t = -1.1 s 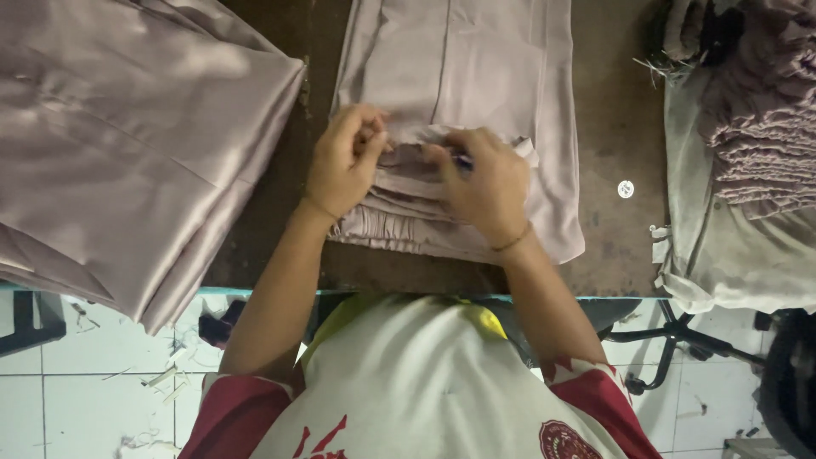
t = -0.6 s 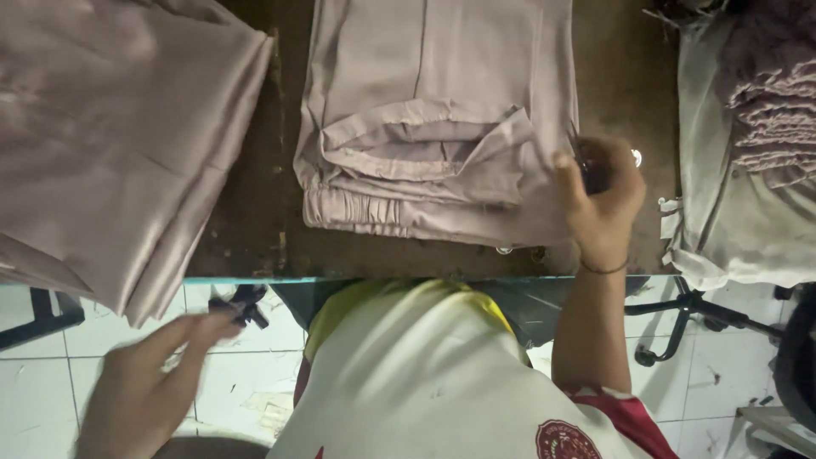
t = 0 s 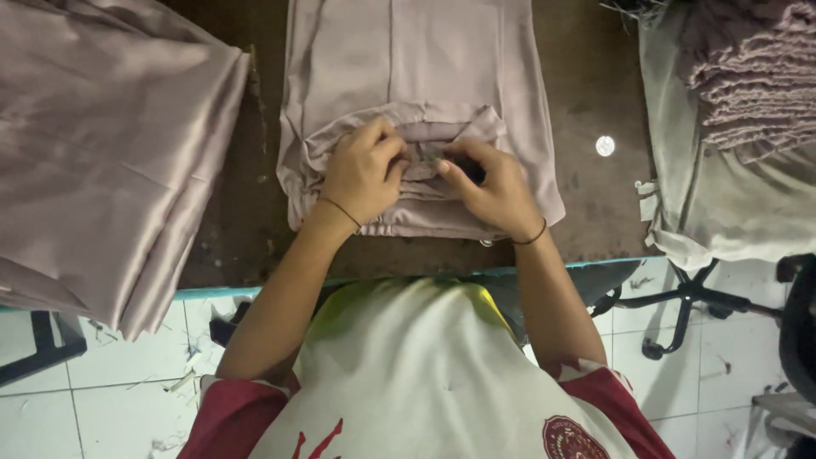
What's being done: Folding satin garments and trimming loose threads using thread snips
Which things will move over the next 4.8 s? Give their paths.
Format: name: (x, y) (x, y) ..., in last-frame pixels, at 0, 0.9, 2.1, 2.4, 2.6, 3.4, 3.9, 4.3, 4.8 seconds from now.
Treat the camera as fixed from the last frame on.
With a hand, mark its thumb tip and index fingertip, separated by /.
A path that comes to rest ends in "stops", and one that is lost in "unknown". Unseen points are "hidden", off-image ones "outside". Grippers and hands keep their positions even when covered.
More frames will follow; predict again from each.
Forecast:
black thread snips: (453, 162) (455, 172) (477, 97) (477, 127) (459, 130) (437, 140) stops
left hand: (404, 164)/(403, 155) (396, 160)/(398, 158) (412, 125)/(420, 118) (404, 127)/(417, 106) (402, 122)/(407, 98) (401, 121)/(413, 99) stops
right hand: (439, 166)/(440, 152) (435, 176)/(438, 160) (462, 102)/(464, 81) (454, 131)/(461, 111) (445, 136)/(455, 119) (426, 146)/(438, 132) stops

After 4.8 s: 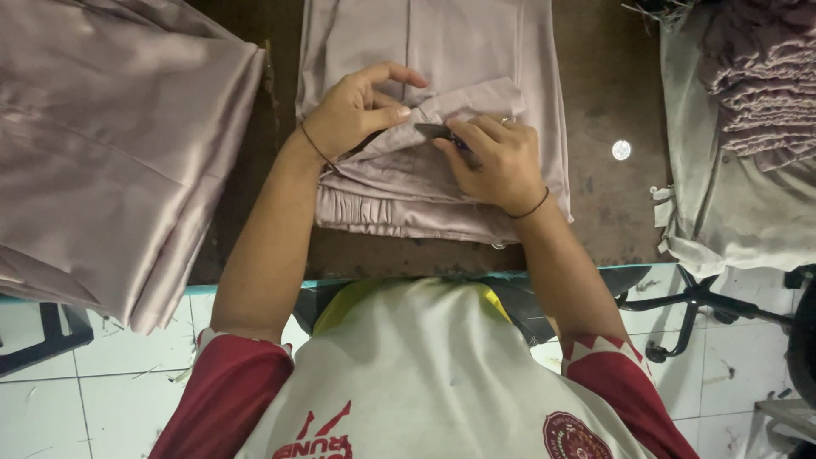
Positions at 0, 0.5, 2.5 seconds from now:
pink satin trousers: (431, 124) (430, 124) (427, 183)
black thread snips: (447, 135) (457, 131) (541, 124)
left hand: (412, 115)/(425, 91) (409, 111)/(422, 88) (302, 228)/(307, 219)
right hand: (437, 139)/(448, 129) (444, 136)/(457, 119) (527, 89)/(530, 123)

